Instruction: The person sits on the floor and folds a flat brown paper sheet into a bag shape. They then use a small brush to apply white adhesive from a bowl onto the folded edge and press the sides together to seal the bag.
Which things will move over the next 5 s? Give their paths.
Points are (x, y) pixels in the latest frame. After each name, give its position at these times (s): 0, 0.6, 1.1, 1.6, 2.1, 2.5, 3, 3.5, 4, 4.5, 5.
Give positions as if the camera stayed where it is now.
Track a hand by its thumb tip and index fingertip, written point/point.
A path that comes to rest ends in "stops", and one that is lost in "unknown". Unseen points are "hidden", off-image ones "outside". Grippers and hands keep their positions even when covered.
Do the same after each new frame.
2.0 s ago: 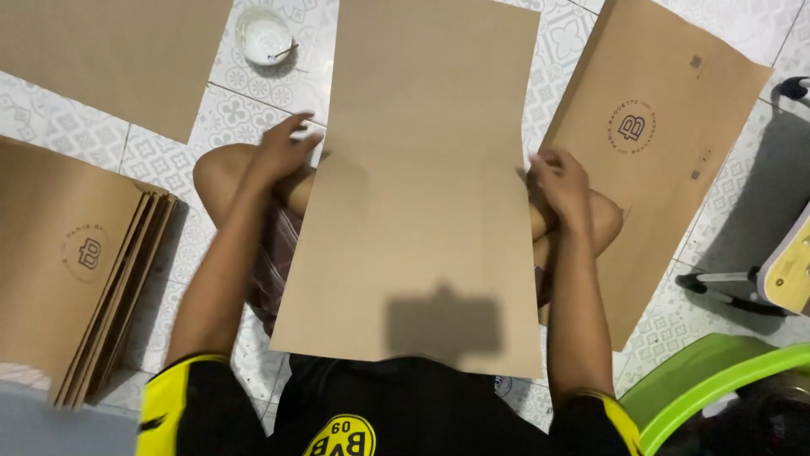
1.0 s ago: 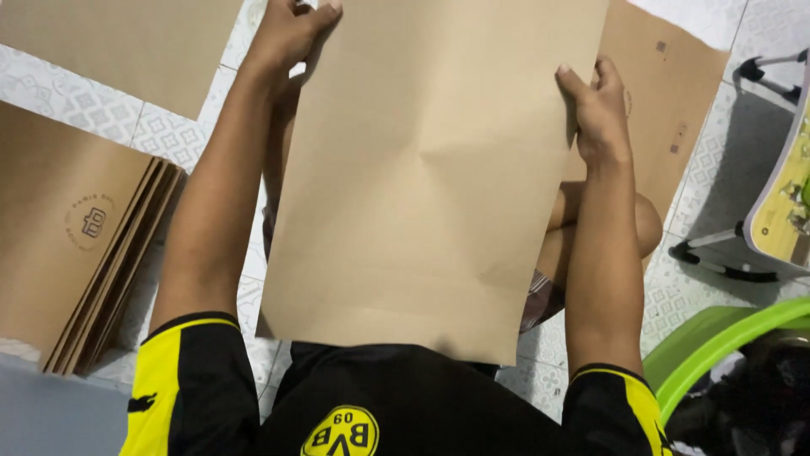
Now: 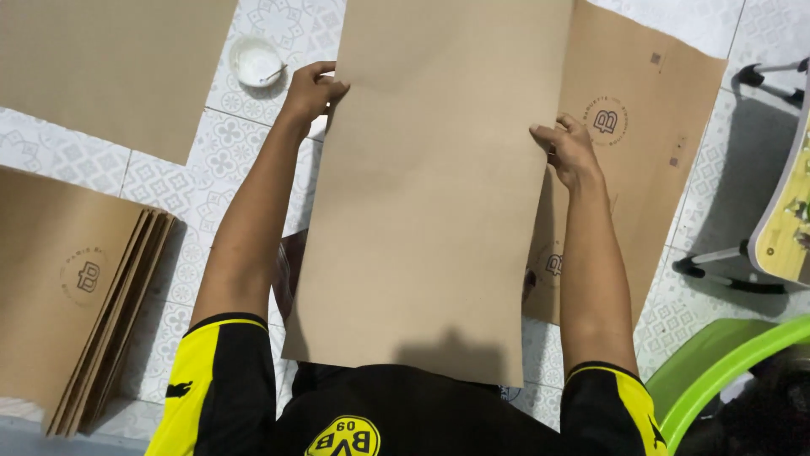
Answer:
brown paper bag sheet with logo: (430, 171) (431, 178) (425, 219) (425, 236) (419, 235) (414, 259) (407, 307) (404, 338) (405, 335) (399, 339) (423, 330)
left hand: (347, 86)/(346, 69) (354, 94)/(350, 82) (330, 100)/(345, 102) (352, 125)/(358, 99) (357, 108)/(355, 98) (357, 133)/(355, 131) (335, 204)/(329, 201) (348, 265)/(337, 266) (357, 276)/(353, 275) (373, 277)/(371, 277) (399, 282)/(405, 265)
right hand: (531, 128)/(549, 121) (528, 135)/(541, 124) (548, 153)/(547, 147) (514, 146)/(519, 133) (508, 157)/(513, 148) (469, 203)/(472, 168) (468, 248)/(472, 226) (437, 272)/(447, 262) (420, 276)/(417, 271) (385, 286)/(387, 281) (485, 286)/(499, 274)

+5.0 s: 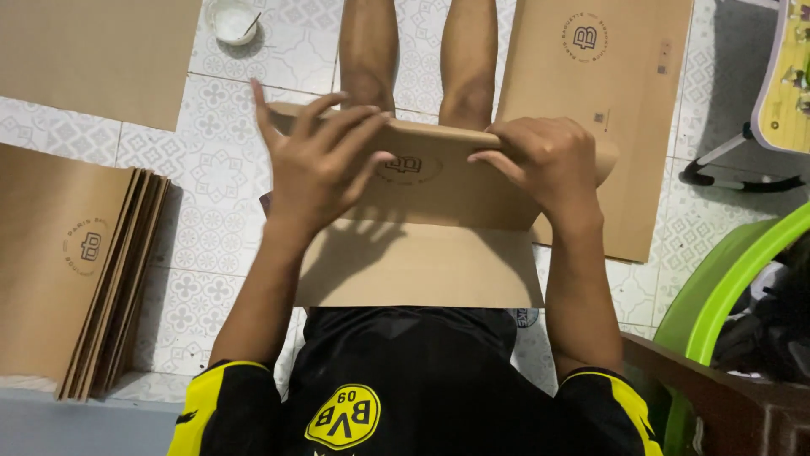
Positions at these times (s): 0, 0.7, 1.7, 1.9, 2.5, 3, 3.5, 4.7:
brown paper bag sheet with logo: (420, 213) (427, 214) (430, 213) (429, 213) (434, 215) (433, 218) (433, 224) (428, 226)
left hand: (385, 145)/(387, 118) (407, 128)/(405, 126) (437, 140)/(437, 127) (442, 141)/(444, 135) (460, 148)/(465, 141) (469, 146)/(479, 141) (494, 152)/(504, 146) (528, 151)/(534, 145)
right hand: (477, 154)/(489, 135) (544, 165)/(568, 135) (546, 160)/(569, 138) (543, 161)/(566, 139) (539, 165)/(561, 146) (533, 164)/(566, 147) (531, 167)/(559, 154) (531, 151)/(550, 153)

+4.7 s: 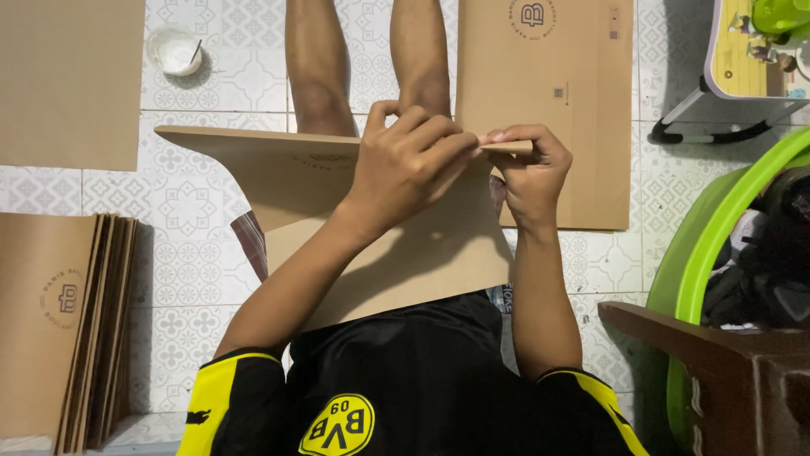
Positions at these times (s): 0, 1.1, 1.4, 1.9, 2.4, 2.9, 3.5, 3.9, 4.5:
brown paper bag sheet with logo: (386, 234) (353, 205) (352, 204) (376, 209) (348, 205) (342, 214) (362, 207) (375, 190) (378, 184)
left hand: (468, 146)/(473, 139) (506, 144)/(504, 134) (513, 145)/(517, 135) (239, 135)/(232, 130) (209, 121)/(227, 118) (215, 117)/(218, 115) (232, 116)/(227, 117) (205, 78)/(205, 81) (205, 57)/(202, 56)
right hand: (479, 144)/(497, 143) (489, 136)/(490, 138) (487, 141)/(489, 142) (538, 125)/(554, 110) (460, 99)/(467, 88) (274, 117)/(279, 113) (240, 117)/(240, 114) (384, 67)/(380, 57) (528, 42)/(527, 39)

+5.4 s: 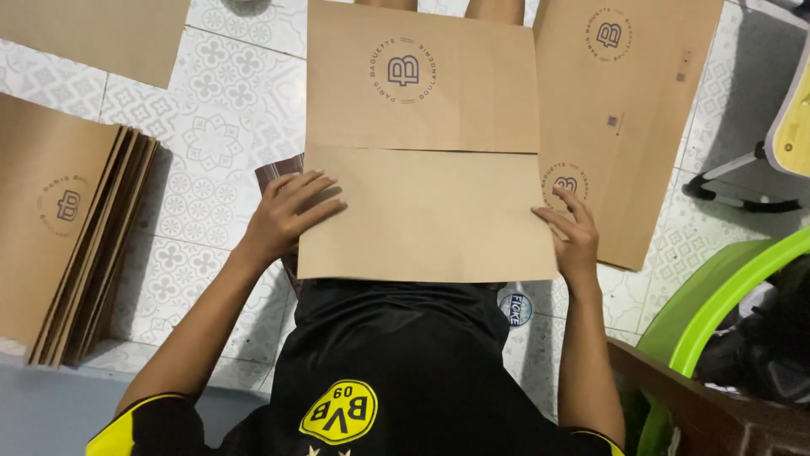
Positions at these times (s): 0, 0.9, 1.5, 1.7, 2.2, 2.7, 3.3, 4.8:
brown paper bag sheet with logo: (424, 146) (419, 157) (419, 147) (419, 146) (430, 148) (439, 140) (443, 135) (451, 132)
left hand: (334, 216)/(344, 204) (327, 148)/(309, 103) (330, 179)/(320, 158) (333, 177)/(323, 161) (370, 194)/(362, 166) (412, 189)/(408, 163) (446, 174)/(443, 171) (509, 195)/(505, 188)
right hand: (540, 222)/(535, 208) (424, 228)/(443, 150) (429, 207)/(427, 169) (431, 207)/(428, 173) (427, 206)/(424, 181) (473, 200)/(478, 177) (478, 197)/(488, 173) (554, 216)/(544, 187)

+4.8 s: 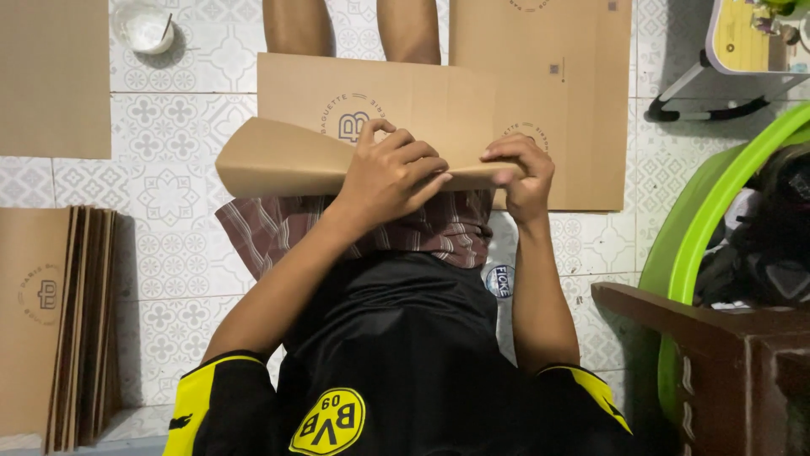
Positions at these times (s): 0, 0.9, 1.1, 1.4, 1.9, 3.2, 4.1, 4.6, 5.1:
brown paper bag sheet with logo: (373, 127) (375, 129) (375, 129) (375, 129) (374, 130) (368, 128) (371, 114) (361, 112) (398, 128)
left hand: (447, 173)/(442, 167) (469, 174)/(464, 168) (472, 172)/(468, 169) (481, 177)/(476, 174) (495, 181)/(492, 178) (380, 177)/(375, 175) (277, 182)/(281, 183) (247, 204)/(251, 203) (253, 213)/(258, 199)
right hand: (495, 183)/(485, 155) (568, 190)/(514, 115) (568, 190)/(514, 114) (570, 188)/(514, 111) (569, 189)/(514, 110) (511, 166)/(513, 169) (531, 147)/(533, 152) (520, 159)/(522, 166) (565, 184)/(532, 199)

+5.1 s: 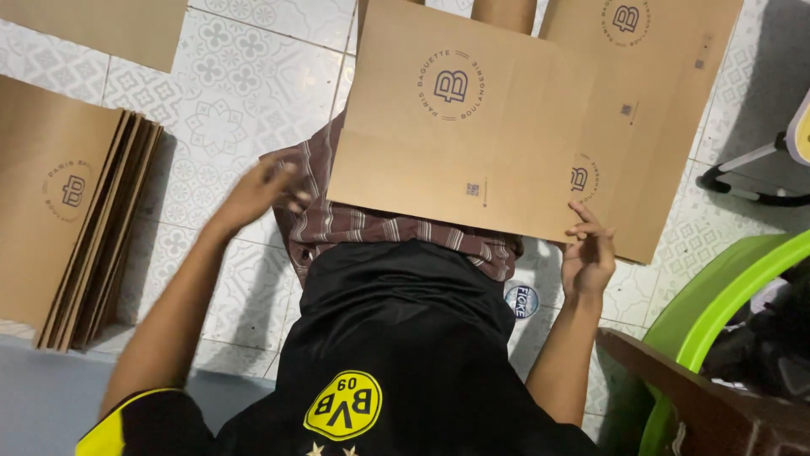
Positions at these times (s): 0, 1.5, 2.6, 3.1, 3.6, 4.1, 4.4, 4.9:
brown paper bag sheet with logo: (466, 127) outside outside outside outside outside outside outside
left hand: (309, 171)/(313, 158) outside (363, 48)/(330, 23) (344, 30)/outside (326, 20)/(326, 31) (344, 16)/(342, 16) (322, 21)/outside (350, 65)/(343, 64)
right hand: (617, 227)/(578, 233) outside (447, 38)/(474, 13) (448, 58)/(447, 38) (494, 33)/(502, 35) outside (523, 14)/(516, 3) (471, 66)/(463, 56)

